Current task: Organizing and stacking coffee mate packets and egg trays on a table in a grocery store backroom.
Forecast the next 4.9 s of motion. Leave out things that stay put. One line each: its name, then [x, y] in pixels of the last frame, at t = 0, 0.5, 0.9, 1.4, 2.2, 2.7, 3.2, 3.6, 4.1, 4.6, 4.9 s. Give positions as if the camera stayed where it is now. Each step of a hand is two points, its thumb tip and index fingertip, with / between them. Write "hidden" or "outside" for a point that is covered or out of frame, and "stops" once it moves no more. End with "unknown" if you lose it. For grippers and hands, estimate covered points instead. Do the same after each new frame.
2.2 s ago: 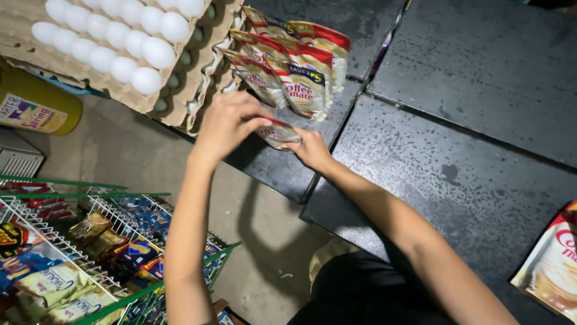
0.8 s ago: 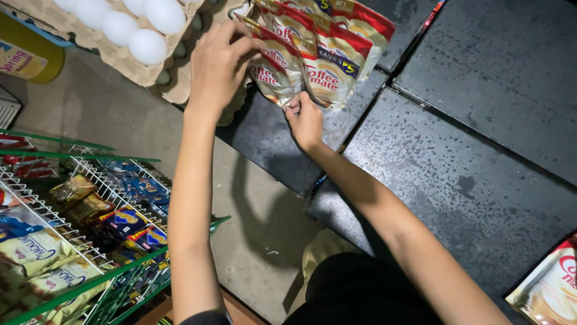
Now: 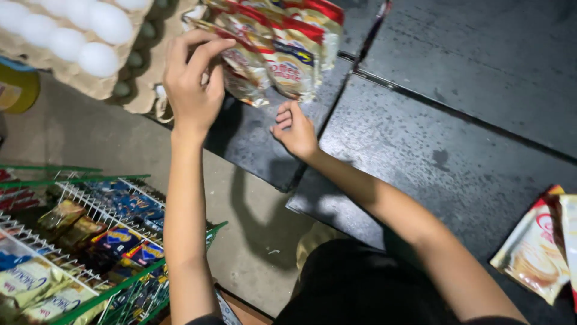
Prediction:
red and cream Coffee mate pouch: [239, 74] [233, 90] stops
red and cream Coffee mate pouch: [571, 233] [571, 233] outside [559, 238] [517, 203] [472, 185] [429, 189] [424, 180] [351, 152] [295, 99] [288, 96]
left hand: [217, 64]/[230, 45] [460, 150]/[484, 151] outside [555, 254]/[565, 245] [561, 202]/[564, 202] [490, 205]/[509, 201] [421, 222]/[432, 191] [433, 179]/[430, 163] [351, 150]/[349, 134] [284, 86]/[278, 77] [272, 79]/[269, 74]
right hand: [273, 127]/[282, 112] [470, 210]/[493, 184] outside [569, 254]/outside outside [532, 225]/[538, 221] [474, 237]/[481, 225] [436, 202]/[460, 179] [355, 181]/[353, 167] [301, 123]/[311, 106] [301, 122]/[313, 106]

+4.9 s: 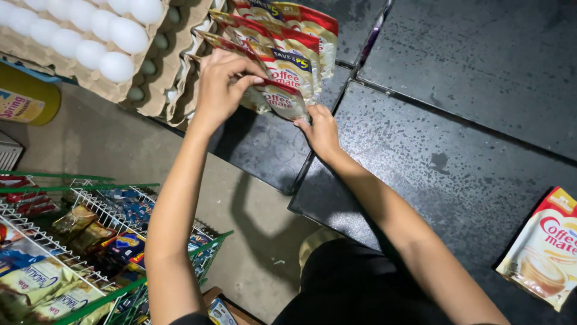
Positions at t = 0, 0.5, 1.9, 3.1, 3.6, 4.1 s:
red and cream Coffee mate pouch: [282, 99] [278, 98] [258, 104] stops
red and cream Coffee mate pouch: [546, 249] [546, 249] [552, 244] outside [561, 241] outside
left hand: [261, 81]/[259, 77] [262, 86]/[259, 65] [376, 133]/[385, 123] [573, 262]/outside [560, 255]/[573, 249] outside
right hand: [295, 124]/[306, 108] [295, 122]/[304, 106] outside outside outside outside

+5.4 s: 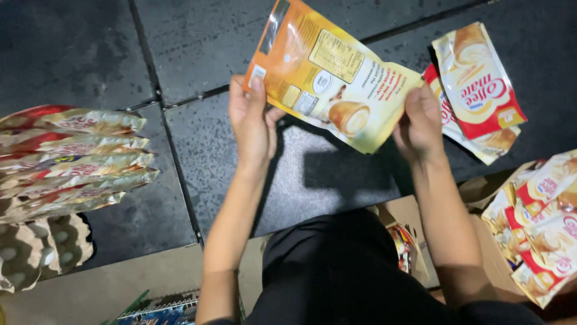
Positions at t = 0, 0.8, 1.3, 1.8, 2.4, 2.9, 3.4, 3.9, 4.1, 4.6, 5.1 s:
red and cream Coffee mate pouch: [332, 79] [329, 128] [341, 135] [380, 161] [300, 177] [138, 239] [70, 246] [49, 245] [44, 245] [36, 249] [53, 238]
left hand: [258, 81]/[261, 88] [256, 119]/[257, 99] [274, 132]/[278, 136] [330, 186]/[317, 142] [286, 193]/[279, 176] [91, 264]/[82, 263] outside outside outside outside [128, 219]/[112, 222]
right hand: [400, 94]/[388, 91] [384, 127]/[374, 119] [407, 107]/[398, 125] [433, 120]/[408, 146] [296, 193]/[285, 170] [156, 241]/[146, 224] [135, 232]/[130, 221] [117, 229]/[119, 220] [115, 234]/[114, 225] [118, 238]/[110, 230] [256, 208]/[248, 194]

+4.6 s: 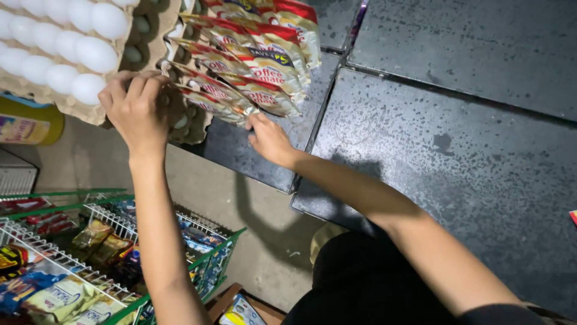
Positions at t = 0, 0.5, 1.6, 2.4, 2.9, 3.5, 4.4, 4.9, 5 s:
red and cream Coffee mate pouch: outside outside outside [488, 224] [496, 220] [497, 230] [498, 188] [466, 184] [477, 188]
left hand: [160, 93]/[164, 84] [311, 128]/[316, 123] [456, 165]/[469, 148] [463, 208]/[471, 172] [457, 217]/[468, 209] [472, 232]/[486, 228] [433, 166]/[415, 126] [451, 174]/[455, 158] [464, 183]/[470, 169]
right hand: [251, 137]/[251, 126] [395, 193]/[397, 176] outside [528, 257]/[560, 206] [551, 255]/[544, 232] [528, 243]/[539, 246] [540, 221]/[558, 217] [489, 217]/[523, 183] [468, 207]/[485, 180]

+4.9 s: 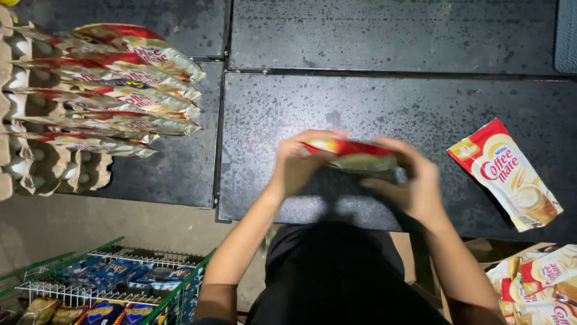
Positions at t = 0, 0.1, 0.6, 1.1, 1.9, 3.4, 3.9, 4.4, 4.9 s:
red and cream Coffee mate pouch: [353, 156] [364, 157] [351, 160] [330, 161] [177, 146] [146, 142] stops
red and cream Coffee mate pouch: [506, 175] [506, 175] [506, 175] [506, 175] [506, 175] [506, 175] [498, 169] [419, 193] [382, 193]
left hand: [328, 152]/[331, 136] [341, 157]/[343, 143] [334, 170]/[331, 151] [291, 161]/[295, 146] [105, 149]/[101, 142] [195, 141]/[194, 138] [345, 146]/[354, 143] [420, 186]/[446, 178] [365, 191]/[367, 188]
right hand: [370, 181]/[386, 144] [356, 177]/[362, 149] [352, 166]/[357, 153] [308, 189]/[310, 165] [190, 167]/[193, 144] [341, 127]/[364, 98] [531, 200]/[552, 201] [435, 212]/[443, 210] [409, 210]/[421, 203]

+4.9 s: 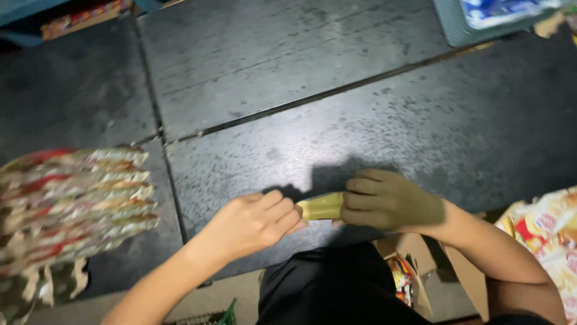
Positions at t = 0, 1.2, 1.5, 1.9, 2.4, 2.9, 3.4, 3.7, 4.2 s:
red and cream Coffee mate pouch: [322, 207] [271, 191] [239, 180] [198, 203] [191, 219] [167, 268] [114, 281] [86, 277] [83, 276]
left hand: [291, 218]/[290, 216] [221, 260]/[213, 262] [182, 225]/[182, 237] [196, 229]/[178, 218] [183, 242]/[176, 225] [101, 310]/[90, 310] outside outside outside
right hand: [339, 221]/[345, 211] [298, 173]/[286, 171] [278, 155]/[271, 155] [160, 210]/[172, 207] [152, 229]/[147, 219] [183, 258]/[181, 260] [145, 279]/[137, 260] [121, 276]/[114, 260] [121, 264]/[129, 259]

